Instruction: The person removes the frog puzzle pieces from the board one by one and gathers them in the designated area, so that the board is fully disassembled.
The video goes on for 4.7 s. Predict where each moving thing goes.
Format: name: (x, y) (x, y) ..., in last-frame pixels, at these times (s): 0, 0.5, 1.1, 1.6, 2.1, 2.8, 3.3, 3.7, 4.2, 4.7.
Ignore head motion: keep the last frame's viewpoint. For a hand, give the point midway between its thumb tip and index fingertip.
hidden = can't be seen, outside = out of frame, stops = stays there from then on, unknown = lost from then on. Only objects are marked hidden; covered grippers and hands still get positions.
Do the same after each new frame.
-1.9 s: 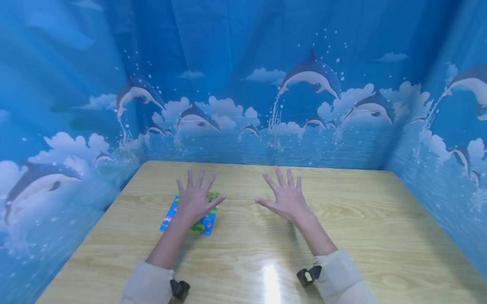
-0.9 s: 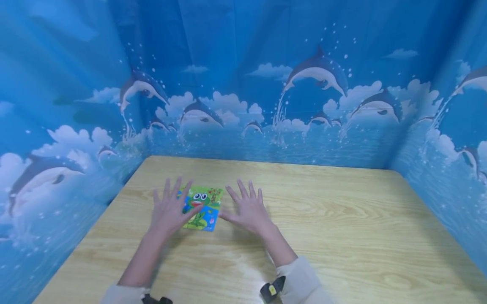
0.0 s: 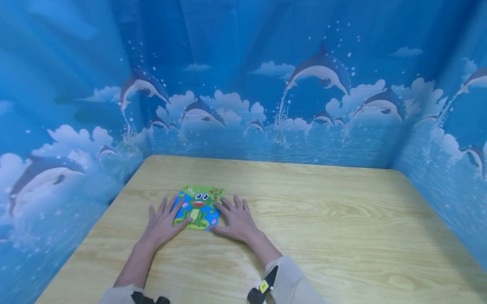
frog puzzle board: (197, 208) (198, 207) (203, 209) (212, 210) (222, 212) (233, 214) (240, 216) (246, 217) (252, 219) hidden
green and blue puzzle piece: hidden (190, 195) (194, 196) (202, 198) (210, 199) (220, 201) (227, 202) (232, 203) (239, 204) hidden
frog eyes puzzle piece: (201, 195) (202, 195) (206, 196) (214, 198) (224, 200) (234, 202) (240, 202) (246, 204) (252, 205) hidden
green foliage puzzle piece: (215, 197) (217, 197) (221, 198) (229, 199) (237, 200) (248, 202) (255, 203) (261, 204) (267, 205) hidden
left hand: (185, 209) (187, 209) (191, 210) (200, 212) (208, 214) (219, 218) unknown

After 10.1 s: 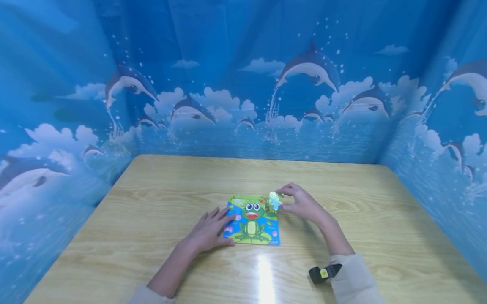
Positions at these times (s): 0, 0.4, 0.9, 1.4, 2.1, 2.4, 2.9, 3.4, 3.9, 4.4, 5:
green and blue puzzle piece: (275, 201) (288, 203) stops
right hand: (277, 200) (290, 202) (294, 204) (293, 204) (293, 204) (293, 204) (293, 204) (285, 202) (256, 203) (247, 206) (246, 207)

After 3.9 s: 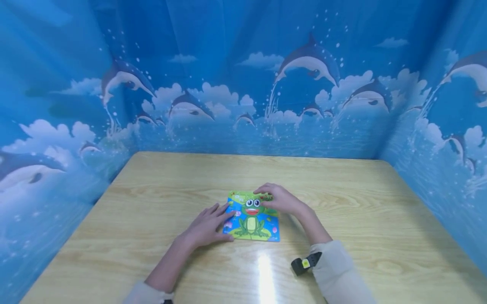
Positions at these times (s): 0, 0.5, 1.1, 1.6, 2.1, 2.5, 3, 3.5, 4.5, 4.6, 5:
right hand: (256, 199) (247, 202) (246, 203) (246, 200) (249, 201) (250, 201) (250, 201) (253, 201) stops

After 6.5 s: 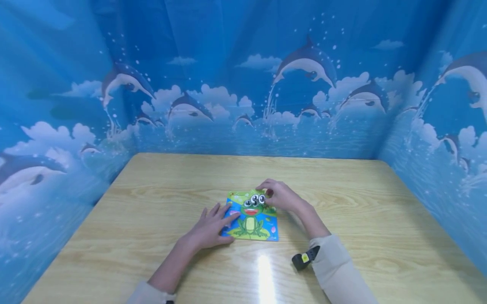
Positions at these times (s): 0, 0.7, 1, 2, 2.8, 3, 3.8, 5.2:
frog eyes puzzle piece: (257, 198) (287, 194) (302, 197) (310, 201) stops
right hand: (260, 196) (290, 193) (306, 196) (313, 199) (311, 200) (311, 200) (306, 196) (260, 208)

